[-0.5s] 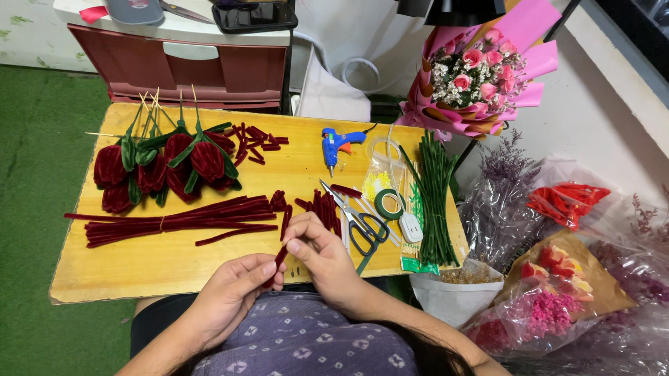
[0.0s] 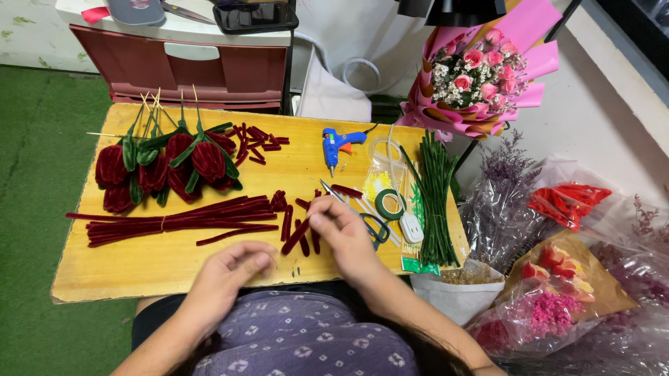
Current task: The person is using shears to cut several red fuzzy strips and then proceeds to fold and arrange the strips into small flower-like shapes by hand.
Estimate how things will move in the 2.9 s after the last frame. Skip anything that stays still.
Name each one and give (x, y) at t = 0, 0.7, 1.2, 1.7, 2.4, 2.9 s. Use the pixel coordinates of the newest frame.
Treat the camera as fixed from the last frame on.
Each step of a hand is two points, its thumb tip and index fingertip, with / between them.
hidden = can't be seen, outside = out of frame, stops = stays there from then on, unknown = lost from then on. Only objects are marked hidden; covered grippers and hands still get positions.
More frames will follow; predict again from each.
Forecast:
short folded red fuzzy strip: (296, 236) (289, 227) stops
long red fuzzy strip: (236, 232) (242, 232) (260, 243) (266, 249) (268, 298) (270, 315)
left hand: (263, 261)/(270, 254) (213, 257)/(215, 250) (226, 267)/(231, 264) (233, 260)/(233, 251) (261, 264)/(254, 238) (277, 273)/(272, 243)
right hand: (313, 217)/(311, 216) (285, 246)/(280, 226) (301, 234)/(297, 219) (300, 283)/(293, 279) (285, 258)/(282, 254) (276, 266)/(273, 262)

